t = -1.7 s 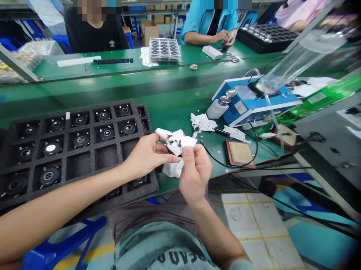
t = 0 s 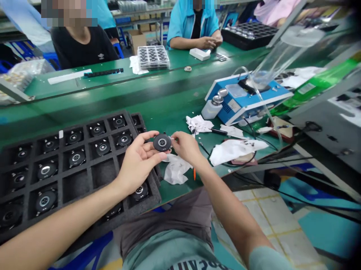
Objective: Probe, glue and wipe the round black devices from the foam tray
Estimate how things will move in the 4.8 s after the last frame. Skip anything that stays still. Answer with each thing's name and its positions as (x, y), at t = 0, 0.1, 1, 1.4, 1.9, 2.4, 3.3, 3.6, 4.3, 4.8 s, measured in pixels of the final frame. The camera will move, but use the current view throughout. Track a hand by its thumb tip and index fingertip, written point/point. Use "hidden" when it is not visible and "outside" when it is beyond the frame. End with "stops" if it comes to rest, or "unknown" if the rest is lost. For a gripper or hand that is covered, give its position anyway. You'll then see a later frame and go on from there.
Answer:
round black watch device: (162, 143) (163, 143) (166, 150) (167, 155) (168, 158) (169, 155) (168, 153) (169, 150) (167, 150) (165, 151)
small folded white wipe: (176, 138) (176, 137) (166, 149) (161, 156) (159, 163) (165, 166) (166, 162) (229, 105) (220, 99) (164, 160)
left hand: (172, 155)/(159, 135) (172, 156)/(160, 137) (174, 164)/(164, 145) (174, 169)/(170, 149) (175, 171)/(174, 151) (174, 169)/(171, 149) (176, 168)/(168, 149) (178, 163)/(165, 145) (176, 163)/(164, 144) (176, 166)/(164, 147)
right hand: (172, 140)/(172, 142) (176, 138)/(176, 140) (175, 144)/(176, 151) (172, 149)/(174, 156) (171, 152)/(172, 156) (175, 160)/(178, 167) (169, 157)/(170, 162) (223, 106)/(222, 109) (211, 104)/(213, 106) (172, 154)/(173, 158)

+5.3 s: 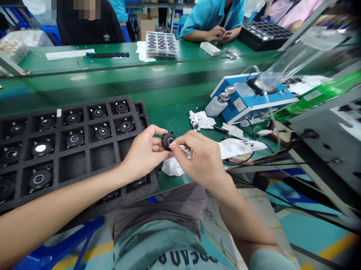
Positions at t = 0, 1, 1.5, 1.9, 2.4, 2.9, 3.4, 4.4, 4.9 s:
round black watch device: (168, 141) (169, 140) (172, 142) (171, 140) (171, 138) (170, 145) (172, 147) (43, 133) (72, 173)
small folded white wipe: (174, 144) (179, 140) (185, 135) (198, 139) (192, 131) (188, 131) (182, 137) (197, 148) (194, 156)
left hand: (176, 156)/(167, 137) (177, 156)/(167, 135) (177, 157)/(169, 136) (177, 155)/(169, 134) (180, 155)/(169, 133) (178, 162)/(170, 136) (180, 164)/(171, 139) (64, 160)/(35, 125) (68, 191)/(63, 168)
right hand: (174, 144)/(174, 148) (180, 139)/(179, 144) (182, 136)/(182, 139) (193, 142)/(193, 145) (190, 128)/(190, 133) (189, 131)/(188, 136) (185, 135)/(184, 139) (191, 147)/(195, 145) (189, 154)/(195, 149)

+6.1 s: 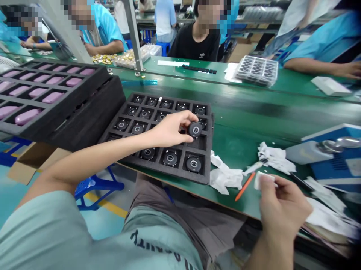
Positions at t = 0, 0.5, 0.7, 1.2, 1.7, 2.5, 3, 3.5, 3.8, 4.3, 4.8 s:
round black watch device: (139, 125) (139, 125) (139, 125) (143, 119) (246, 142) (239, 148) (238, 147) (237, 150) stops
small folded white wipe: (263, 180) (268, 163) (259, 156) (236, 143) (233, 142) stops
glue syringe: (254, 167) (254, 167) (254, 167) (254, 167) (254, 167) (269, 157) (340, 142) (344, 127) (336, 137) (327, 141) (321, 139)
left hand: (190, 141)/(196, 124) (181, 145)/(182, 129) (143, 129)/(140, 125) (146, 123)/(144, 116) (257, 146)/(242, 136) (240, 164)/(238, 143) (242, 160)/(235, 141) (235, 163)/(236, 145) stops
right hand: (261, 177)/(264, 178) (266, 160)/(270, 160) (260, 153)/(261, 154) (241, 139)/(241, 139) (337, 204)/(333, 200) (266, 162)/(258, 157) (340, 145)/(332, 147) outside outside outside/(341, 179) outside/(336, 178)

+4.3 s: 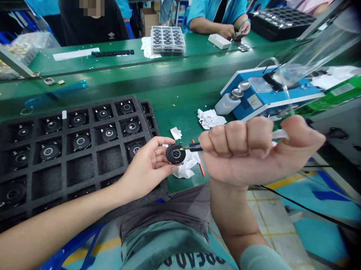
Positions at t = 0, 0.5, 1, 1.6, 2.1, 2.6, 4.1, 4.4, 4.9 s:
right hand: (337, 129)/(257, 158) (305, 123)/(254, 156) (299, 121)/(249, 155) (293, 120)/(253, 157) (286, 117)/(255, 158) (323, 128)/(259, 157) (308, 124)/(263, 154) (301, 115)/(263, 150) (292, 110)/(257, 149)

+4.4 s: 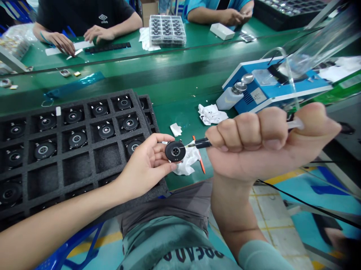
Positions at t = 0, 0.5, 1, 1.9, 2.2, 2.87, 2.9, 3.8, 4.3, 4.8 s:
round black watch device: (175, 151) (177, 152) (176, 152) (175, 150) (175, 150) (175, 150) (175, 150) (183, 140) (233, 128) hidden
glue syringe: (243, 134) (238, 133) (240, 134) (243, 137) (243, 138) (237, 140) (238, 139) (208, 124) stops
black cable probe: hidden hidden hidden hidden hidden hidden hidden (231, 137) (285, 157) (249, 169)
left hand: (181, 167)/(175, 144) (183, 169)/(177, 144) (183, 169)/(176, 144) (181, 167)/(174, 143) (182, 166)/(174, 143) (182, 166)/(175, 142) (182, 166)/(175, 142) (197, 155)/(176, 129) (251, 146)/(219, 120) unknown
right hand: (327, 102)/(272, 145) (314, 97)/(265, 144) (315, 101)/(268, 147) (334, 101)/(274, 149) (342, 109)/(274, 151) (327, 108)/(263, 155) (353, 107)/(271, 153) (253, 132)/(260, 119) (306, 151)/(292, 149) (279, 177)/(268, 170)

